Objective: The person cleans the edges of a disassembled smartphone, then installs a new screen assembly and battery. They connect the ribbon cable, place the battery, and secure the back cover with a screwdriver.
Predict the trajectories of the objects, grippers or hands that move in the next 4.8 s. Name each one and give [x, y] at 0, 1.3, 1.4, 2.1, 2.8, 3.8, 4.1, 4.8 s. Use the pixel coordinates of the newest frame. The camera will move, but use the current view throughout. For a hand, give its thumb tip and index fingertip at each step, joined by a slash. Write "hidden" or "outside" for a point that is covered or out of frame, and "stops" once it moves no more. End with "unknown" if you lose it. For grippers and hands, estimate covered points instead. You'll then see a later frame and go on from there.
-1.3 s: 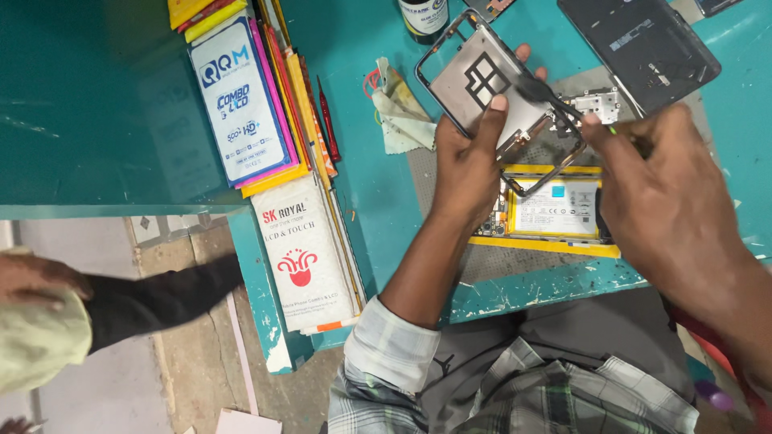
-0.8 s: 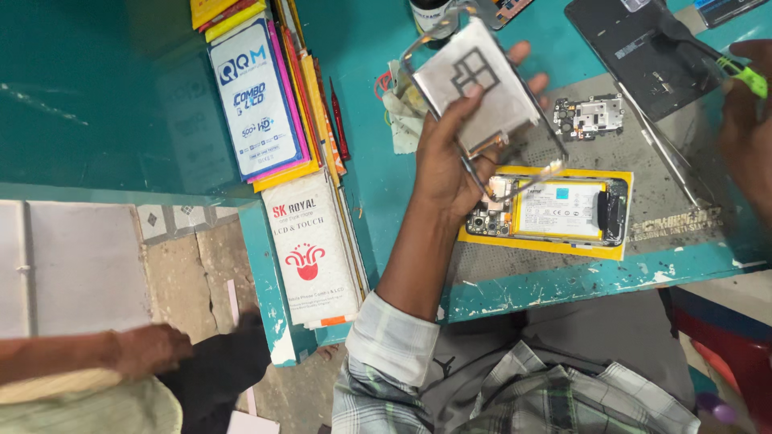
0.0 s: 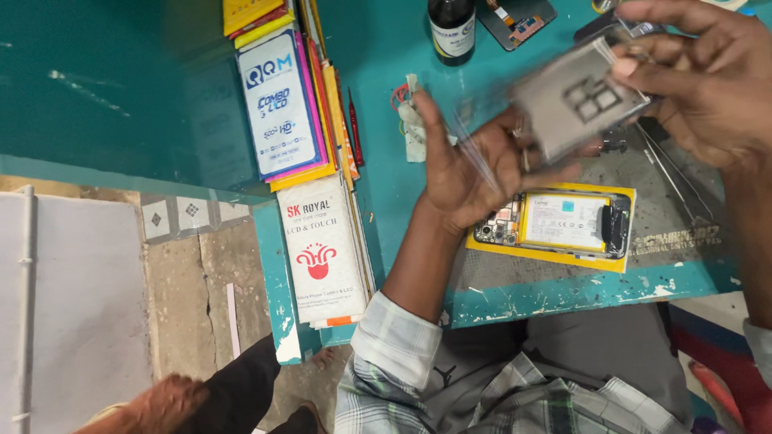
phone mid-frame with metal plate: [561, 106] [461, 93] [468, 95] [479, 101] [480, 101] [507, 120] [507, 121] [487, 110]
green and black toothbrush: hidden hidden hidden hidden hidden [684, 105] [684, 105] [708, 117]
dark bottle with white label: [451, 28] [553, 25] [561, 24] [572, 46] [569, 52] [523, 66] [531, 52] [531, 52]
left hand: [408, 104]/[550, 90] [495, 114]/[474, 47] [500, 120]/[490, 59] [511, 127]/[506, 75] [513, 131]/[513, 90] [539, 173]/[555, 110] [541, 173]/[552, 112] [516, 145]/[522, 79]

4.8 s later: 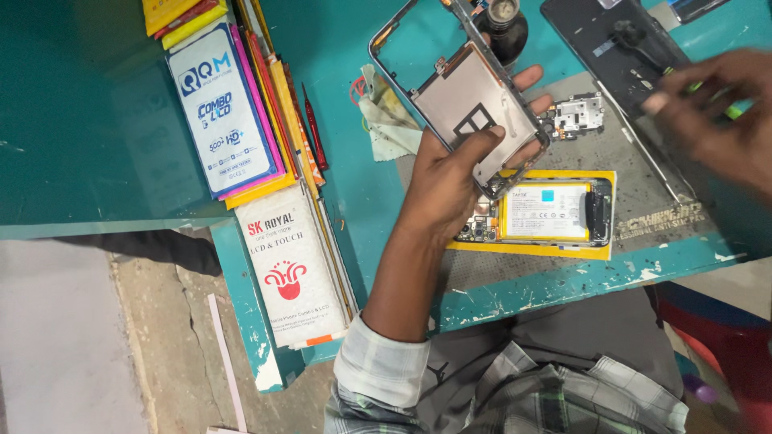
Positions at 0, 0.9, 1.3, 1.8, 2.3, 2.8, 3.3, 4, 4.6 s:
phone mid-frame with metal plate: [461, 96] [457, 87] [483, 96] [476, 94] [472, 94] [464, 89] [471, 96] [473, 107] [467, 109]
green and black toothbrush: [692, 84] [591, 157] [576, 122] [581, 130] [580, 127] [609, 156] [652, 157] [516, 174] [524, 183]
left hand: [496, 133]/[496, 58] [503, 121]/[476, 33] [530, 139]/[517, 43] [521, 132]/[502, 37] [518, 130]/[491, 37] [508, 127]/[480, 27] [515, 130]/[500, 53] [378, 122]/[492, 55] [381, 118]/[490, 60]
right hand: [662, 102]/[675, 90] [605, 176]/[593, 146] [599, 151]/[588, 124] [600, 159]/[588, 130] [611, 160]/[596, 135] [639, 180]/[626, 155] [669, 178]/[664, 156] [534, 198]/[522, 168] [541, 205]/[521, 181]

